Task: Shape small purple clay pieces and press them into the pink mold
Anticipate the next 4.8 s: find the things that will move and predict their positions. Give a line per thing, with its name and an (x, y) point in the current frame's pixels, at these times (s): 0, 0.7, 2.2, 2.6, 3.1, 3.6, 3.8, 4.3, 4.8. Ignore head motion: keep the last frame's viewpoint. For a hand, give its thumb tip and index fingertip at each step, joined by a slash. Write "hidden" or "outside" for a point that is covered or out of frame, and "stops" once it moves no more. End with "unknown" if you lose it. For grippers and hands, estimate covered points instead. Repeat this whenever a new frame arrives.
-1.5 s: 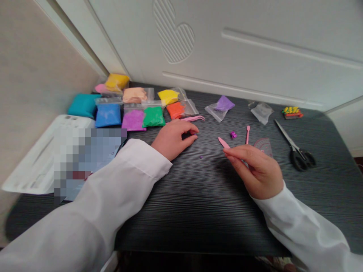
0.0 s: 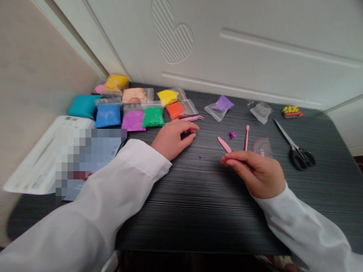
left hand: (193, 135)/(199, 130) (195, 133)/(199, 131) (189, 158)/(192, 141) (200, 150)/(202, 134) (187, 155)/(192, 138) (188, 137)/(188, 138) (185, 138)/(187, 136) (192, 151)/(196, 136) (188, 140)/(187, 136)
right hand: (230, 165)/(225, 158) (219, 166)/(222, 165) (218, 161)/(213, 155) (230, 152)/(225, 147) (234, 153)/(230, 153) (231, 152)/(231, 155) (231, 152)/(231, 155) (231, 152)/(229, 155) (229, 152)/(228, 153)

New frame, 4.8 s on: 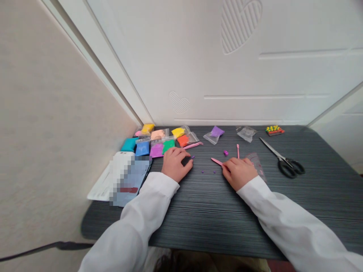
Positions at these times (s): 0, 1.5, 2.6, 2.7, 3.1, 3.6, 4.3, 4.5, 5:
small purple clay strip: (193, 158) hidden hidden hidden hidden hidden (192, 154) (192, 154) (208, 159)
left hand: (192, 160)/(192, 157) (200, 171)/(196, 155) (200, 174)/(198, 156) (199, 171)/(196, 155) (198, 170)/(195, 154) (197, 167)/(194, 152) (191, 156)/(190, 155) (190, 155)/(190, 155) (208, 160)/(208, 161)

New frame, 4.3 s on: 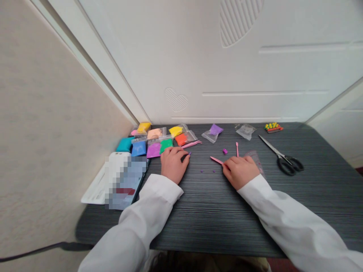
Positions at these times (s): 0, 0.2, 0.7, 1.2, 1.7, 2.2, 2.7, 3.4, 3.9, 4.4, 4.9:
small purple clay strip: (190, 153) (190, 153) (207, 158) stops
left hand: (189, 155)/(189, 154) (189, 154)/(189, 154) (207, 159)/(207, 160) (206, 160)/(207, 161) (206, 159)/(207, 160) (202, 159)/(209, 157) (206, 160)/(207, 157) stops
right hand: (225, 165)/(227, 167) (227, 162)/(229, 165) (221, 164)/(221, 161) (218, 165)/(219, 166) (218, 166)/(218, 166) (218, 167)/(220, 168) (217, 167)/(220, 169) (217, 166)/(221, 168) (218, 165)/(220, 164) stops

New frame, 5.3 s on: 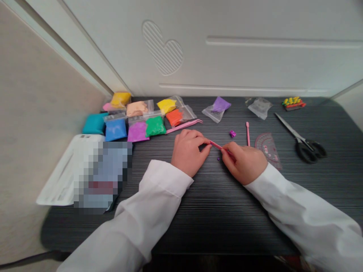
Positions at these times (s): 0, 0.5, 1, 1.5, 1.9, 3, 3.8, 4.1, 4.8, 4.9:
pink plastic clay knife: (217, 146) (217, 147) (222, 148) (225, 150) (232, 144) (230, 142) (219, 141) stops
small purple clay strip: (211, 144) (212, 145) (211, 145) (210, 145) (205, 142) (205, 143) hidden hidden (201, 140) hidden
tiny purple clay bit: hidden hidden hidden hidden (212, 143) (212, 143) (218, 142) (221, 141) (225, 144) hidden
left hand: (211, 145)/(210, 144) (211, 146)/(211, 145) (210, 145)/(209, 144) (209, 146)/(209, 146) (203, 143)/(204, 142) (205, 143)/(203, 142) (201, 136)/(201, 137) (200, 138)/(198, 134) (203, 144)/(201, 140) (204, 144)/(200, 141)
right hand: (223, 152)/(225, 151) (223, 152)/(226, 154) (224, 152)/(227, 155) (225, 153)/(228, 155) (231, 149)/(231, 149) (229, 153)/(224, 144) (215, 143)/(215, 143) (224, 145)/(222, 142) (229, 145)/(228, 144) (229, 145)/(232, 147)

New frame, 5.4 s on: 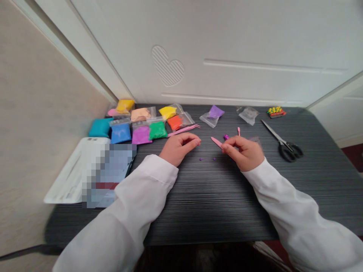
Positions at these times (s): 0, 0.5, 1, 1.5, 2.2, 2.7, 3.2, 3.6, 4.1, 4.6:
small purple clay strip: hidden hidden hidden hidden hidden hidden (205, 149) (209, 155) (209, 154) hidden
tiny purple clay bit: hidden hidden (221, 144) hidden hidden hidden hidden (210, 155) (210, 153) (215, 151)
left hand: (201, 142)/(201, 144) (201, 141)/(201, 146) (202, 145)/(202, 143) (202, 148)/(204, 143) (203, 146)/(204, 145) (203, 147)/(202, 146) (207, 153)/(203, 147) (209, 158)/(206, 147) (208, 157)/(207, 147) (206, 153)/(204, 144)
right hand: (222, 147)/(223, 149) (225, 146)/(225, 153) (225, 148)/(219, 144) (220, 150)/(215, 146) (218, 152)/(213, 146) (219, 151)/(214, 145) (218, 153)/(213, 149) (215, 156)/(210, 154) (215, 157)/(211, 153) (225, 148)/(223, 146)

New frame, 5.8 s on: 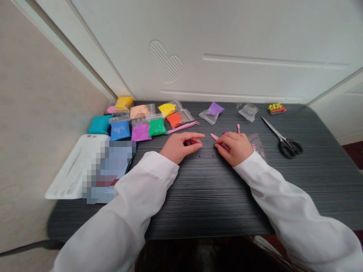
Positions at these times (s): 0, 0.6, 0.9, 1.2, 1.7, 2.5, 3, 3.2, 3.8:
left hand: (202, 146)/(205, 138) (201, 140)/(197, 146) (201, 140)/(196, 140) (194, 134)/(199, 131) (199, 137)/(195, 141) (200, 138)/(197, 142) (200, 139)/(199, 139) (196, 134)/(196, 144) (202, 142)/(202, 143)

